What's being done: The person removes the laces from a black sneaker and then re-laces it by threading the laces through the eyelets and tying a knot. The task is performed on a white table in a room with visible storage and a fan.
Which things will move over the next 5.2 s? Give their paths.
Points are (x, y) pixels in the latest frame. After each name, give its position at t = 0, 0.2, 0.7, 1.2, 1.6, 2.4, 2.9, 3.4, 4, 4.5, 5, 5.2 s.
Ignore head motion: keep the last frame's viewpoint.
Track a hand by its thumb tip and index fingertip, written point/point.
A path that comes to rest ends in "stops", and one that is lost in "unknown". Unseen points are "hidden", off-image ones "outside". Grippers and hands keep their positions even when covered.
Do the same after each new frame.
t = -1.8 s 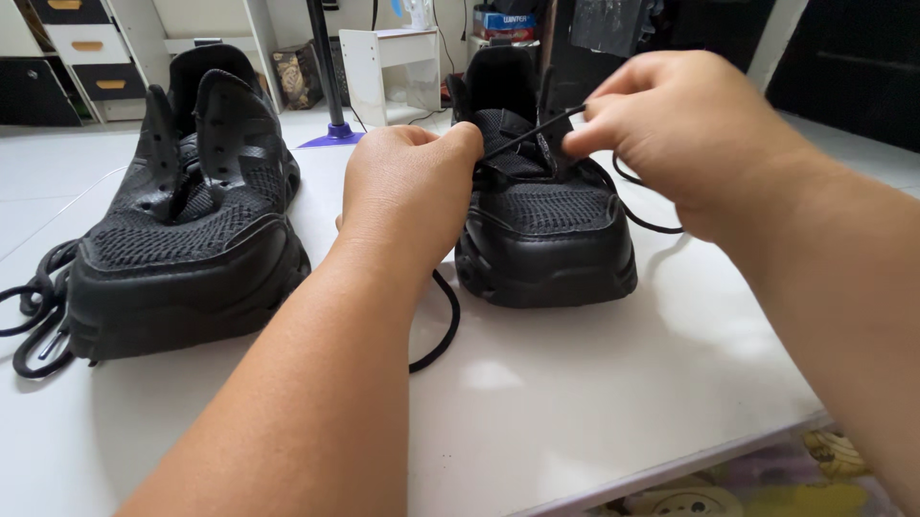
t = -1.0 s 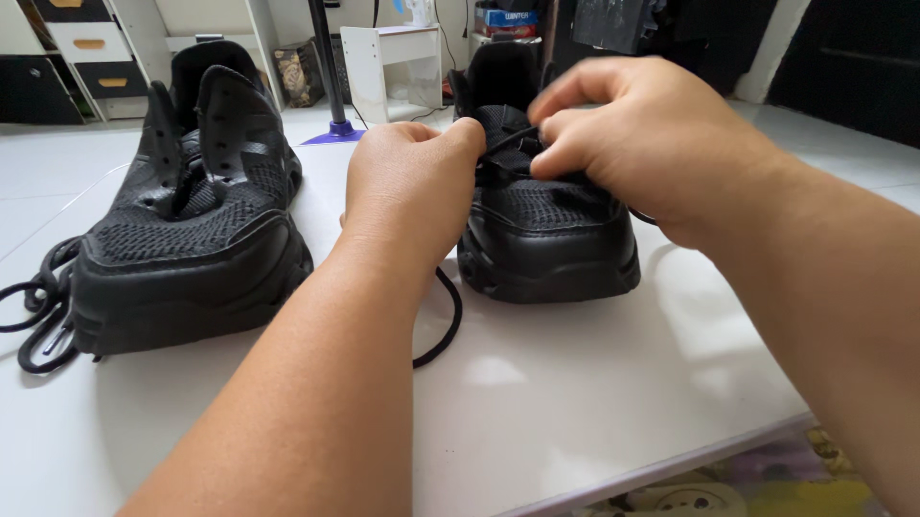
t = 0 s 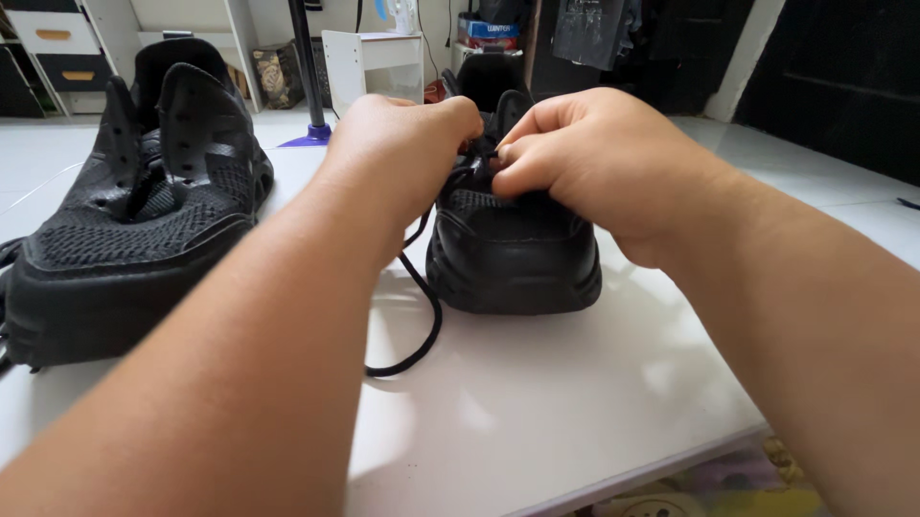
black sneaker: (506, 204) (508, 205) (475, 193) (484, 204) (479, 200) (468, 194) (474, 204) (468, 194) (469, 195) (487, 201) (474, 191) (488, 194)
black shoelace: (434, 316) (437, 314) (380, 290) (393, 304) (392, 307) (381, 303) (382, 311) (380, 304) (352, 259) (390, 304) stops
left hand: (472, 120)/(465, 149) (471, 130)/(451, 143) (432, 133)/(412, 142) (474, 183)/(461, 197) (477, 147)/(453, 180) (443, 129)/(436, 157) (470, 201)/(452, 181) (444, 153)/(441, 122) (358, 111)/(307, 93) (472, 197)/(454, 180) (439, 149)/(433, 121) (462, 192)/(446, 162)
right hand: (496, 183)/(493, 169) (498, 168)/(500, 156) (565, 159)/(590, 95) (531, 213)/(508, 149) (519, 212)/(503, 152) (516, 207)/(501, 153) (514, 209)/(494, 159) (508, 206)/(488, 155) (508, 208)/(496, 154) (511, 212)/(500, 163) (524, 206)/(500, 157) (519, 208)/(497, 161)

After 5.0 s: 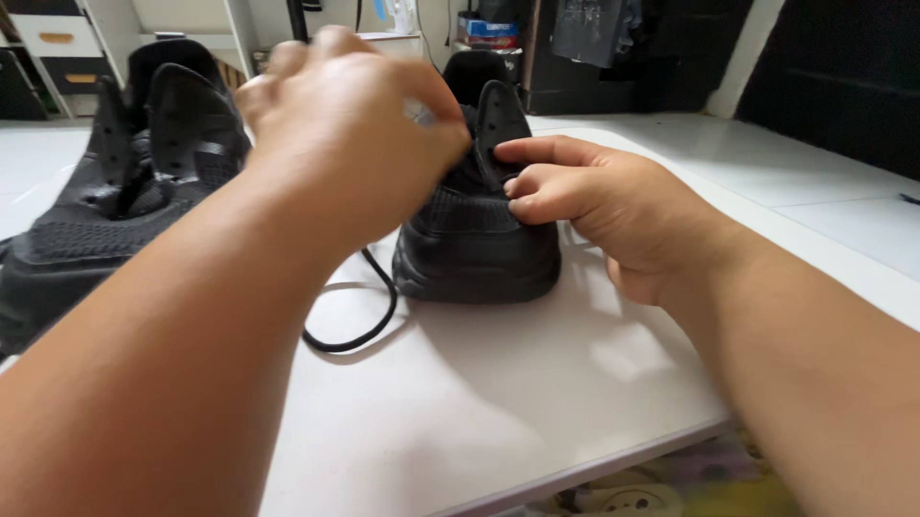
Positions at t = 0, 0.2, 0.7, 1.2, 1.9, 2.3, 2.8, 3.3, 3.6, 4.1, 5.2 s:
black shoelace: (390, 292) (394, 297) (394, 300) (391, 302) (378, 303) (355, 277) (365, 296) (387, 310) (362, 271) (392, 301) (396, 310)
left hand: (443, 149)/(438, 122) (467, 191)/(451, 162) (398, 140)/(371, 154) (432, 158)/(412, 152) (443, 160)/(428, 143) (424, 136)/(421, 106) (394, 131)/(365, 127) (482, 198)/(450, 158) (386, 125)/(338, 126) (483, 182)/(454, 156) (452, 183)/(444, 188)
right hand: (526, 204)/(503, 156) (520, 207)/(501, 160) (523, 207)/(509, 155) (515, 204)/(503, 152) (527, 204)/(509, 154) (522, 203)/(502, 155) (524, 201)/(507, 153) (521, 205)/(503, 158) (528, 205)/(505, 157) (534, 208)/(512, 156) (497, 223)/(471, 183)

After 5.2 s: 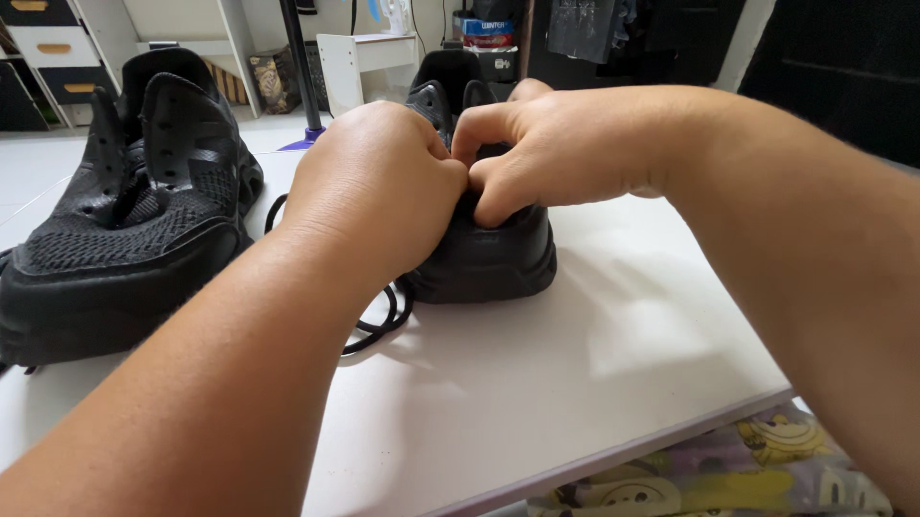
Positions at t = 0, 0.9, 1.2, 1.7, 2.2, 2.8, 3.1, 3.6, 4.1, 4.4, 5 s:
black sneaker: (469, 198) (466, 190) (463, 194) (460, 185) (462, 189) (471, 200) (465, 197) (456, 195) (446, 189) (457, 199) (524, 247)
black shoelace: (391, 309) (354, 281) (366, 297) (360, 276) (341, 261) (371, 265) (328, 275) (325, 329) (345, 294) (359, 268) (400, 194)
left hand: (444, 179)/(437, 185) (423, 161)/(395, 161) (394, 177)/(398, 172) (409, 168)/(393, 169) (305, 157)/(324, 176) (378, 143)/(352, 164) (392, 162)/(384, 163) (414, 162)/(388, 168) (421, 151)/(396, 171) (416, 141)/(396, 164) (386, 208)/(371, 254)
right hand: (490, 219)/(463, 179) (478, 196)/(454, 172) (474, 213)/(445, 181) (464, 192)/(448, 168) (473, 190)/(455, 175) (487, 198)/(461, 181) (483, 194)/(458, 178) (475, 194)/(446, 176) (452, 197)/(432, 174) (442, 214)/(417, 162) (508, 383)/(447, 277)

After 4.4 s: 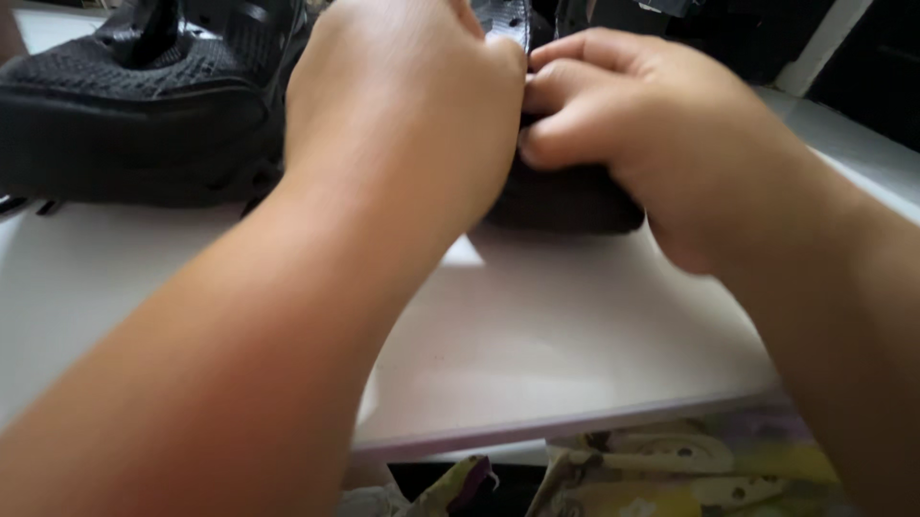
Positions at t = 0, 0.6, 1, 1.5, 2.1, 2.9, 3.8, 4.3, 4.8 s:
black sneaker: (535, 122) (619, 175) (577, 162) (586, 172) (557, 159) (504, 111) (507, 91) stops
black shoelace: (421, 183) (486, 98) (516, 183) (543, 160) (518, 118) (374, 243) (370, 216) (382, 256) (382, 269)
left hand: (502, 46)/(473, 74) (469, 112)/(443, 164) (422, 90)/(411, 136) (509, 84)/(492, 124) (455, 107)/(416, 160) (394, 52)/(367, 85) outside/(332, 33) (435, 67)/(427, 70) (477, 69)/(454, 79)
right hand: (520, 134)/(494, 77) (570, 323)/(530, 196) (566, 294)/(569, 162) (532, 269)/(564, 154) (517, 268)/(541, 170) (475, 197)/(519, 127) (473, 162)/(512, 110) (472, 169)/(507, 111) (471, 197)/(501, 127)

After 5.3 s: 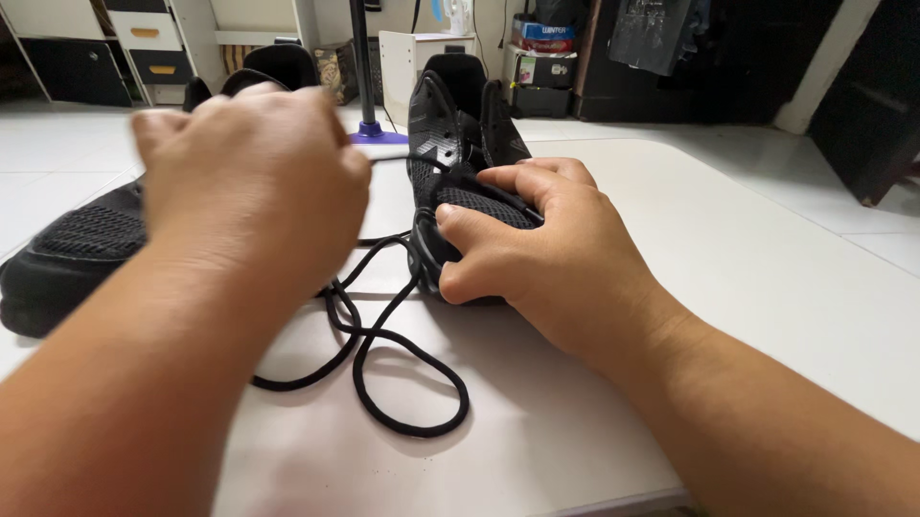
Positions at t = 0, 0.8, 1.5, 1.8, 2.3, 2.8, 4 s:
black shoelace: (362, 323) (368, 326) (375, 336) (372, 334) (356, 291) (377, 321) (556, 97)
left hand: (353, 137)/(336, 159) (407, 110)/(362, 94) (419, 185)/(420, 208) (464, 150)/(464, 183) (369, 201)/(359, 200) (417, 140)/(375, 116) (431, 48)/(414, 91)
right hand: (439, 241)/(479, 194) (436, 239)/(475, 190) (439, 246)/(476, 192) (457, 143)/(434, 170) (697, 108)/(686, 108) (550, 109)/(504, 123) outside

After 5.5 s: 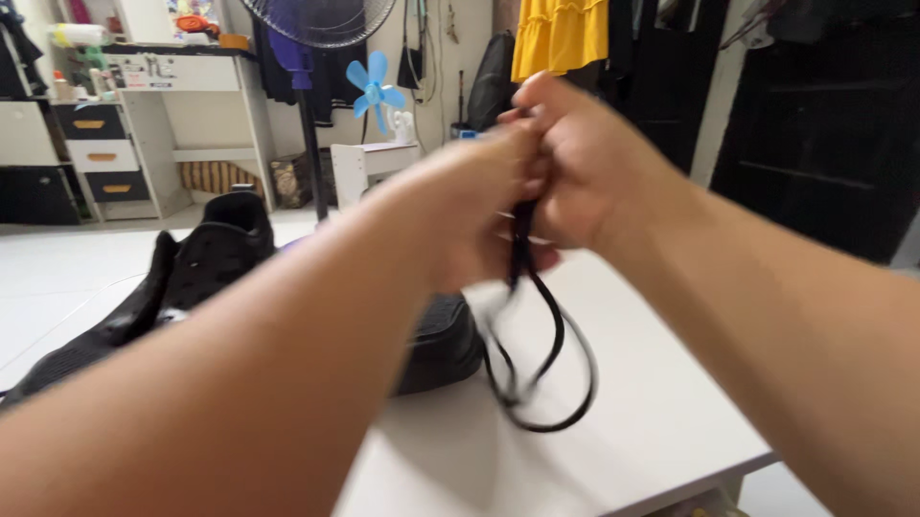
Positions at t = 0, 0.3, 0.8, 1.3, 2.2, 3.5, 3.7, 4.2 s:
black sneaker: (438, 330) (438, 330) (438, 330) (438, 330) (538, 237) (530, 278) stops
black sneaker: (158, 294) (158, 294) (158, 294) (158, 294) (158, 294) (370, 275) (394, 293) (368, 295)
black shoelace: (529, 309) (530, 186) (471, 218) (522, 239) (646, 312) (644, 345) stops
left hand: (537, 126)/(545, 166) (493, 161)/(476, 210) (443, 124)/(463, 156) (504, 215)/(490, 251) (631, 302)/(510, 233) (387, 300)/(363, 338) (380, 285)/(371, 323) (97, 422)/(99, 441)
right hand: (521, 111)/(525, 126) (641, 116)/(669, 135) (502, 188)/(474, 180) (522, 140)/(528, 155) (612, 272)/(611, 273) (392, 264)/(398, 236) (414, 270)/(419, 241) (399, 283)/(409, 245)

